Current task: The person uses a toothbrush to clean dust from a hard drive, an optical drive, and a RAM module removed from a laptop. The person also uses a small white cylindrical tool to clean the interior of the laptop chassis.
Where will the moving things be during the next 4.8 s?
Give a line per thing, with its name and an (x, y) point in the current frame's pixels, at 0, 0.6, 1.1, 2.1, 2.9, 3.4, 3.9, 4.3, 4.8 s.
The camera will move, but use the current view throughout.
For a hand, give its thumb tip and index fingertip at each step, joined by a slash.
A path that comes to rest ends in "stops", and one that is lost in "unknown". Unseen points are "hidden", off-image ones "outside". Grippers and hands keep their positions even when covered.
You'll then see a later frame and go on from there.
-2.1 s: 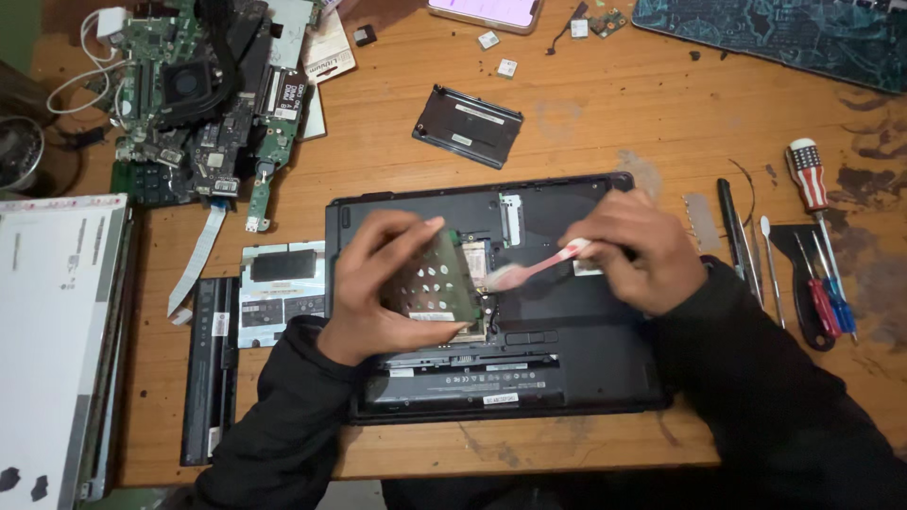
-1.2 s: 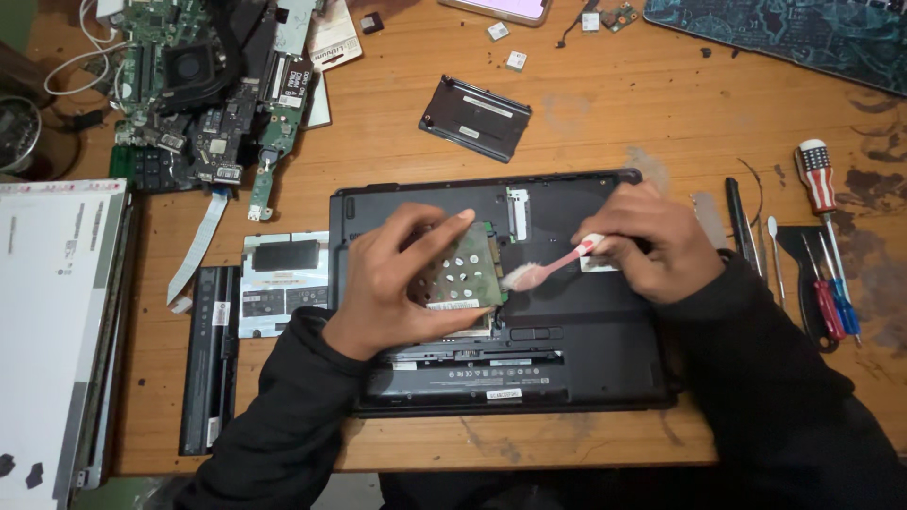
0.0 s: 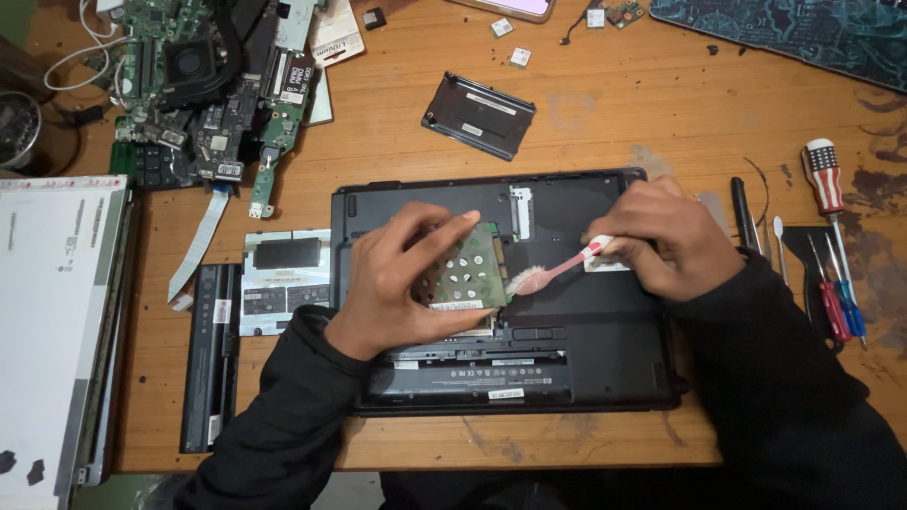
2.5-inch laptop hard drive: (459, 271) (460, 271) (458, 278) (465, 282) (457, 294) (456, 293) (457, 284) (467, 283) (467, 278)
pink and white toothbrush: (580, 256) (562, 272) (569, 267) (577, 260) (561, 267) (557, 288) (583, 256) (574, 251) (591, 234)
left hand: (492, 310)/(479, 216) (486, 310)/(478, 219) (483, 319)/(474, 223) (490, 323)/(485, 231) (477, 345)/(486, 244) (475, 344)/(482, 239) (484, 329)/(481, 228) (491, 327)/(486, 234) (484, 316)/(488, 228)
right hand: (607, 245)/(596, 239) (586, 262)/(569, 256) (585, 257)/(573, 254) (601, 246)/(586, 242) (583, 261)/(570, 252) (593, 272)/(570, 270) (611, 236)/(592, 235) (605, 239)/(591, 237) (620, 228)/(608, 218)

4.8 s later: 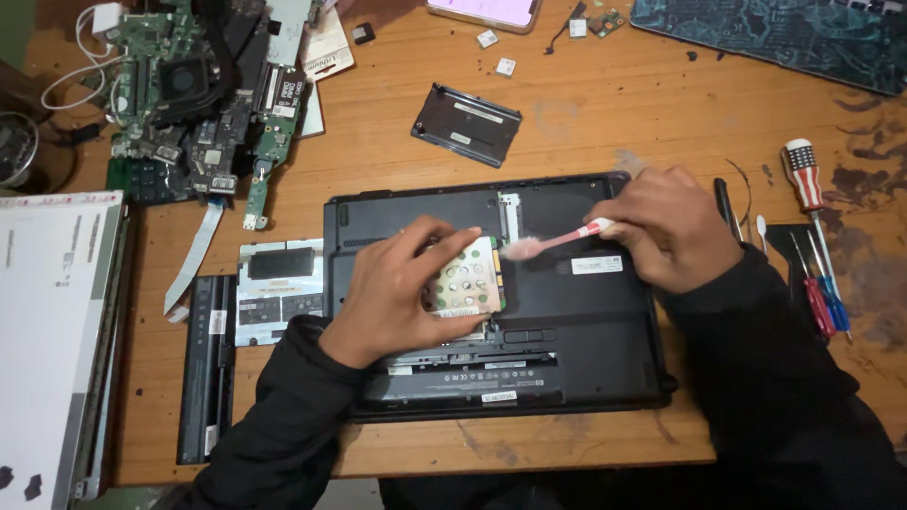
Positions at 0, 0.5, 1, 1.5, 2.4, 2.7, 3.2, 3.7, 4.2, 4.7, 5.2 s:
2.5-inch laptop hard drive: (459, 279) (461, 281) (462, 281) (462, 281) (474, 335) (475, 339) (476, 341) (475, 342) (475, 345) (464, 309) (443, 294)
pink and white toothbrush: (580, 234) (577, 238) (573, 248) (578, 232) (561, 284) (561, 295) (560, 306) (564, 295) (564, 294) (607, 211) (539, 246)
left hand: (476, 316)/(478, 230) (479, 319)/(479, 236) (481, 321)/(480, 236) (477, 320)/(479, 235) (474, 374)/(511, 296) (473, 380)/(512, 302) (477, 382)/(513, 309) (470, 383)/(510, 308) (469, 386)/(511, 312) (471, 356)/(498, 264) (420, 240)/(491, 273)
right hand: (607, 227)/(596, 217) (596, 238)/(588, 231) (595, 247)/(587, 237) (608, 229)/(589, 219) (599, 266)/(554, 267) (611, 263)/(553, 276) (595, 277)/(558, 283) (609, 260)/(557, 275) (605, 267)/(559, 277) (625, 209)/(616, 196) (562, 260)/(554, 244)

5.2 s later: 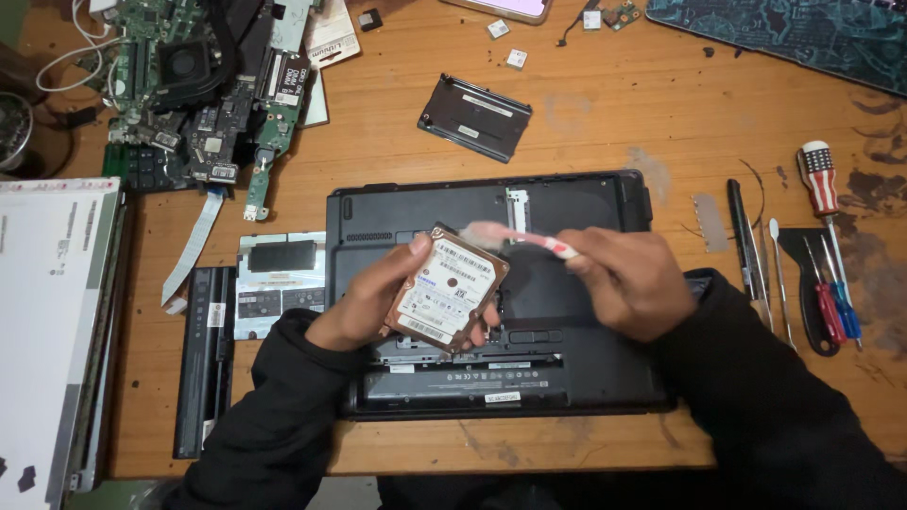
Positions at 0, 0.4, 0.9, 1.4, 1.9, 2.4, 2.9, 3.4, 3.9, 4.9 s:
2.5-inch laptop hard drive: (448, 289) (453, 292) (412, 287) (416, 231) (436, 255) (442, 264) (446, 267) (444, 269) (441, 269) (431, 270)
pink and white toothbrush: (546, 242) (527, 250) (560, 227) (540, 262) (500, 316) (533, 238) (493, 314) (495, 301) (519, 284) (525, 285)
left hand: (425, 235)/(496, 269) (431, 249)/(493, 254) (364, 231)/(466, 268) (363, 193)/(440, 189) (390, 203)/(475, 220) (407, 210)/(481, 230) (413, 214)/(484, 234) (411, 217)/(477, 236) (408, 215)/(476, 239) (402, 212)/(475, 239)
right hand: (568, 257)/(560, 240) (560, 270)/(543, 243) (580, 240)/(568, 220) (557, 267)/(554, 251) (526, 319)/(527, 299) (547, 260)/(557, 250) (513, 329)/(520, 315) (516, 325)/(513, 298) (534, 298)/(537, 279) (544, 300)/(542, 284)

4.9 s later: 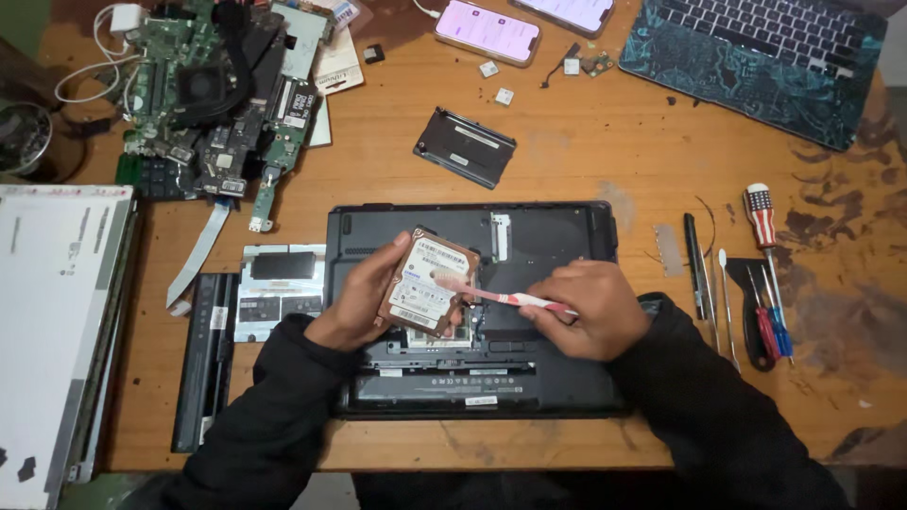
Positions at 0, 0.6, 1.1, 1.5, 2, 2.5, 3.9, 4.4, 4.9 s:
2.5-inch laptop hard drive: (428, 283) (418, 270) (427, 271) (442, 288) (443, 301) (462, 320) (463, 317) (410, 255) (392, 170)
pink and white toothbrush: (510, 299) (544, 237) (602, 228) (525, 327) (525, 348) (545, 349) (563, 300) (742, 304) (791, 324)
left hand: (405, 232)/(467, 257) (388, 219)/(460, 241) (411, 252)/(456, 243) (461, 321)/(456, 244) (455, 335)/(461, 259) (465, 358)/(478, 283) (468, 352)/(477, 281) (372, 216)/(403, 221) (372, 170)/(361, 171)
right hand: (527, 313)/(525, 298) (560, 248)/(568, 257) (611, 244)/(613, 255) (547, 333)/(544, 321) (537, 343)/(539, 323) (562, 340)/(557, 332) (581, 305)/(570, 308) (742, 334)/(748, 330) (783, 351)/(789, 344)

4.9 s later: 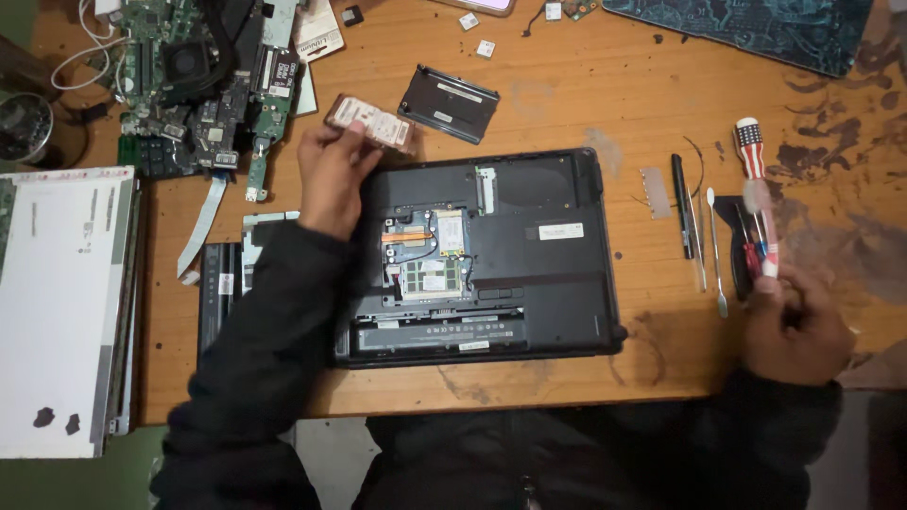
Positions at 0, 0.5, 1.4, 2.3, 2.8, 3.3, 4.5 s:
2.5-inch laptop hard drive: (371, 125) (396, 130) stops
pink and white toothbrush: (767, 255) (743, 250) (802, 238) (802, 244) stops
screwdriver with American flag handle: (755, 173) (755, 173) (755, 173) (764, 189) (732, 186) (679, 180) (548, 238)
left hand: (353, 126)/(343, 129) (293, 139)/(303, 127) (271, 198)/(273, 193) (343, 189)/(349, 181) (348, 185)/(356, 179) (343, 182)/(349, 182) (390, 204)/(386, 197)
right hand: (766, 287)/(773, 280) (754, 284)/(763, 267) (798, 285)/(811, 265) (772, 231)/(782, 235) (804, 232)/(805, 226) (616, 224)/(602, 211) (508, 261)/(512, 253)

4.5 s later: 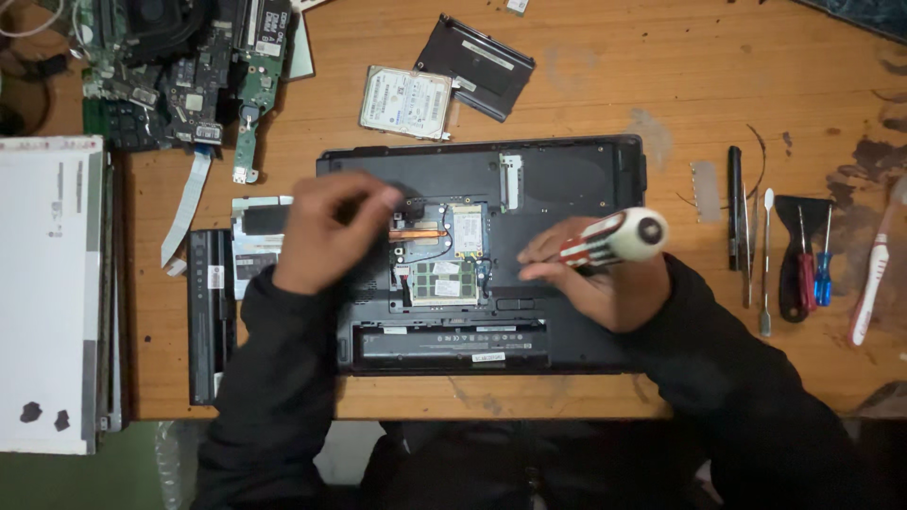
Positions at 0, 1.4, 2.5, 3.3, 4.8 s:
screwdriver with American flag handle: (584, 249) (531, 247) (529, 278) (538, 262) (550, 238)
left hand: (399, 199)/(394, 189) (531, 282)/(525, 264) (517, 289)/(513, 260) (531, 290)/(528, 250) (526, 278)/(506, 269)
right hand: (534, 271)/(539, 261) (537, 275)/(527, 256) (523, 284)/(519, 263) (522, 290)/(530, 267) (543, 274)/(537, 253)

